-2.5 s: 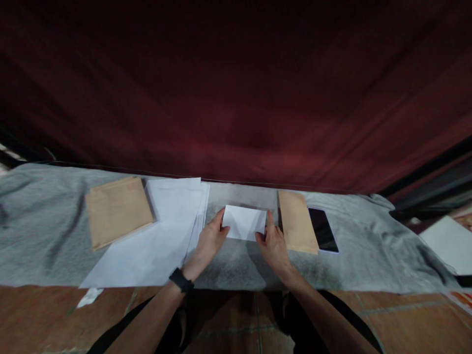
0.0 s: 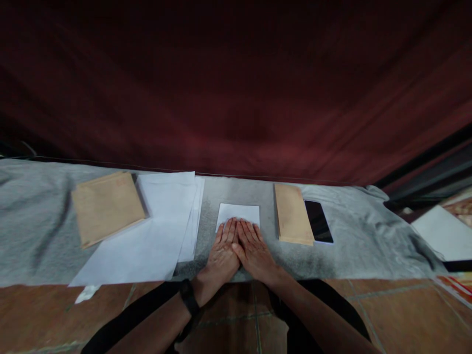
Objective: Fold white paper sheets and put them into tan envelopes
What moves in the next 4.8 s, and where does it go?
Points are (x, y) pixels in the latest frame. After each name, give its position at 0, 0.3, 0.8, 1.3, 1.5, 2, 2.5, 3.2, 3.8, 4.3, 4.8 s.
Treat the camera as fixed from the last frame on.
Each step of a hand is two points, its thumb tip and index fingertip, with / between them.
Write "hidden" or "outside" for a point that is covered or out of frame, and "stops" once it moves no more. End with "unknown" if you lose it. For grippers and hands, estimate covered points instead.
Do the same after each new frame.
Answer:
folded white paper: (238, 218) (238, 219) (238, 219) (238, 217) (238, 218) (238, 217) (239, 218) (240, 218) (239, 222) (239, 217) (233, 204)
left hand: (234, 246)/(243, 225) (232, 246)/(238, 225) (230, 243)/(225, 222) (238, 231)/(242, 213) (237, 229)/(243, 211) (234, 225)/(231, 209) (229, 222)/(225, 206) (235, 223)/(230, 207) (239, 225)/(229, 208) (249, 231)/(239, 209) (227, 207)/(235, 208)
right hand: (234, 246)/(237, 225) (236, 248)/(240, 226) (244, 246)/(254, 224) (242, 229)/(243, 214) (238, 226)/(240, 212) (244, 226)/(252, 210) (248, 224)/(258, 209) (253, 221)/(260, 210) (257, 220)/(256, 218) (255, 216)/(257, 206) (253, 215)/(251, 214)

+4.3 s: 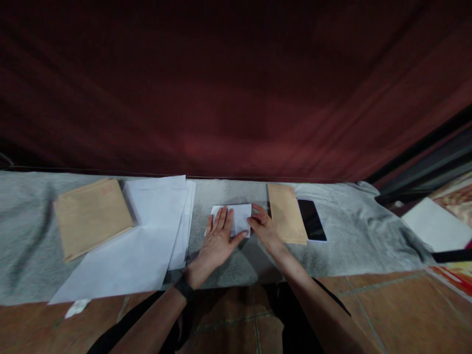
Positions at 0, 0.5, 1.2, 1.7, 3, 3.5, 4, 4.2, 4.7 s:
folded white paper: (231, 220) (224, 207) (232, 222) stops
left hand: (242, 234)/(232, 212) (217, 211)/(227, 211) (213, 230)/(209, 214) (223, 234)/(223, 219) (225, 241)/(225, 221) (228, 231)/(227, 215) (218, 228)/(213, 212) (228, 231)/(230, 215) (226, 230)/(225, 214)
right hand: (247, 219)/(249, 208) (245, 218)/(243, 217) (251, 223)/(248, 218) (235, 246)/(232, 232) (238, 240)/(241, 222) (237, 231)/(243, 215) (240, 227)/(249, 212) (233, 227)/(235, 212) (235, 227)/(239, 212)

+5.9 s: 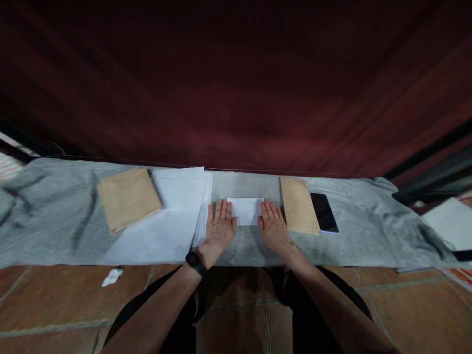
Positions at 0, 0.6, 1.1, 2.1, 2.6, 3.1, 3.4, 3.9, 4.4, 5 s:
tan envelope: (131, 199) (131, 199) (131, 199) (131, 199) (131, 199) (131, 199) (131, 199) (131, 199) (130, 198) (199, 203)
left hand: (235, 219)/(230, 204) (234, 219)/(229, 204) (232, 219)/(227, 205) (241, 226)/(237, 210) (257, 223)/(258, 208) (247, 217)/(243, 203) (238, 218)/(234, 203) (236, 221)/(231, 206) (172, 206)/(166, 197) (218, 218)/(221, 214)
right hand: (260, 219)/(261, 204) (250, 233)/(254, 215) (256, 233)/(262, 215) (257, 234)/(262, 216) (260, 234)/(261, 217) (258, 234)/(262, 216) (257, 234)/(262, 216) (248, 240)/(248, 224) (249, 240)/(249, 223) (246, 232)/(242, 219)

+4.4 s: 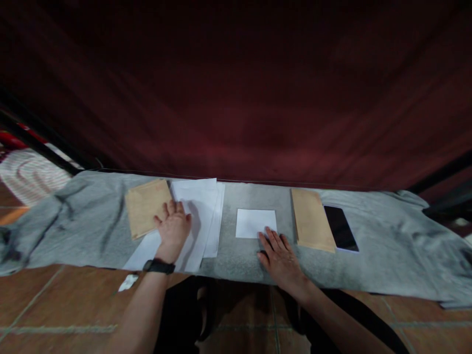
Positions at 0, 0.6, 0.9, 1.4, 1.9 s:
tan envelope: (151, 206) (211, 213) (229, 221) (237, 229) (246, 237)
left hand: (188, 215)/(182, 206) (229, 228)/(233, 225) (251, 243)/(261, 230) (252, 253)/(251, 209) (254, 270)/(261, 220)
right hand: (259, 253)/(260, 235) (257, 245)/(253, 230) (263, 234)/(251, 232) (266, 233)/(260, 230) (277, 241)/(269, 234)

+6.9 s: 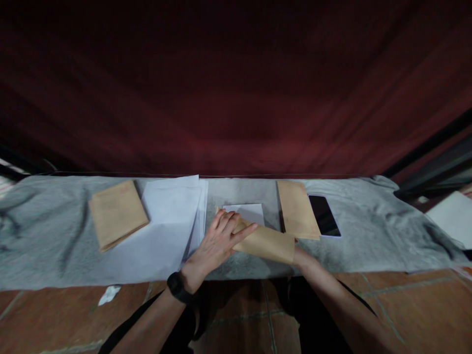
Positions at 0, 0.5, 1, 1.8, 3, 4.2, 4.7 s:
folded white paper: (247, 213) (247, 213) (243, 222) (249, 215) (260, 207) (262, 207) hidden
tan envelope: (257, 239) (248, 231) (217, 206) (209, 215) (207, 211) (229, 216) (230, 217)
left hand: (235, 244)/(254, 223) (230, 240)/(249, 219) (212, 220)/(207, 192) (203, 234)/(200, 201) (203, 224)/(201, 195) (222, 231)/(223, 199) (223, 233)/(225, 200)

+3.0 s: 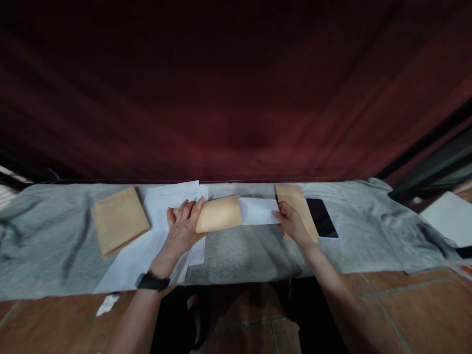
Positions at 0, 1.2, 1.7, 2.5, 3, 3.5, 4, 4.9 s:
tan envelope: (207, 215) (230, 220) (230, 221) (230, 221) (232, 221) (242, 203) (234, 208) (241, 225)
left hand: (204, 229)/(201, 200) (223, 235)/(223, 204) (224, 237)/(225, 204) (224, 235)/(226, 205) (225, 234)/(226, 205) (230, 218)/(212, 203) (245, 231)/(244, 225) (240, 250)/(239, 242)
right hand: (274, 212)/(276, 213) (260, 219)/(260, 228) (257, 222)/(256, 229) (261, 222)/(259, 221) (260, 218)/(261, 216) (264, 217)/(265, 214) (256, 225)/(256, 219) (251, 231)/(245, 219)

